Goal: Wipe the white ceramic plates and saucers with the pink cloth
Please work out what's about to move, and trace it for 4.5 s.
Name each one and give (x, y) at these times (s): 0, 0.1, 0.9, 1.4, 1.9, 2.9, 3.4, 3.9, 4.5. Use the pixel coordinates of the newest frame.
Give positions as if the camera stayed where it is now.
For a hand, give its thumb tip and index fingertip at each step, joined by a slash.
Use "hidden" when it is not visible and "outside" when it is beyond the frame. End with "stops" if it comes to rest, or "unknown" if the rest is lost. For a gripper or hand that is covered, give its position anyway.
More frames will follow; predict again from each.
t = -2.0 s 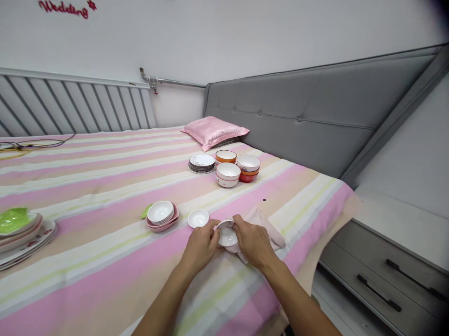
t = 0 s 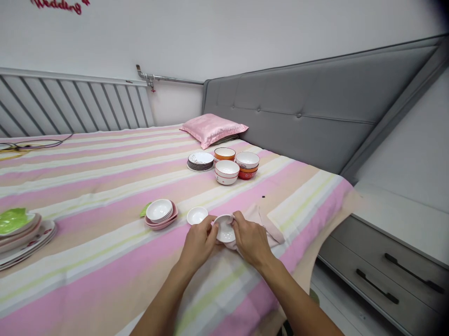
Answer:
small white ceramic saucer: (225, 229) (225, 229) (228, 217) (230, 222) (227, 220) (229, 221) (230, 223) (214, 211) (214, 216)
left hand: (219, 224)/(221, 227) (220, 225)/(222, 231) (229, 224)/(224, 220) (228, 225)/(225, 224) (223, 220)/(220, 224) (227, 225)/(225, 224) (230, 226)/(228, 225) (212, 215)/(209, 214) (207, 214)/(210, 219)
right hand: (236, 222)/(234, 222) (235, 221)/(233, 222) (236, 218)/(233, 223) (240, 217)/(236, 212) (245, 215)/(237, 210) (229, 225)/(224, 226) (236, 221)/(231, 221) (224, 233)/(211, 219) (226, 226)/(213, 220)

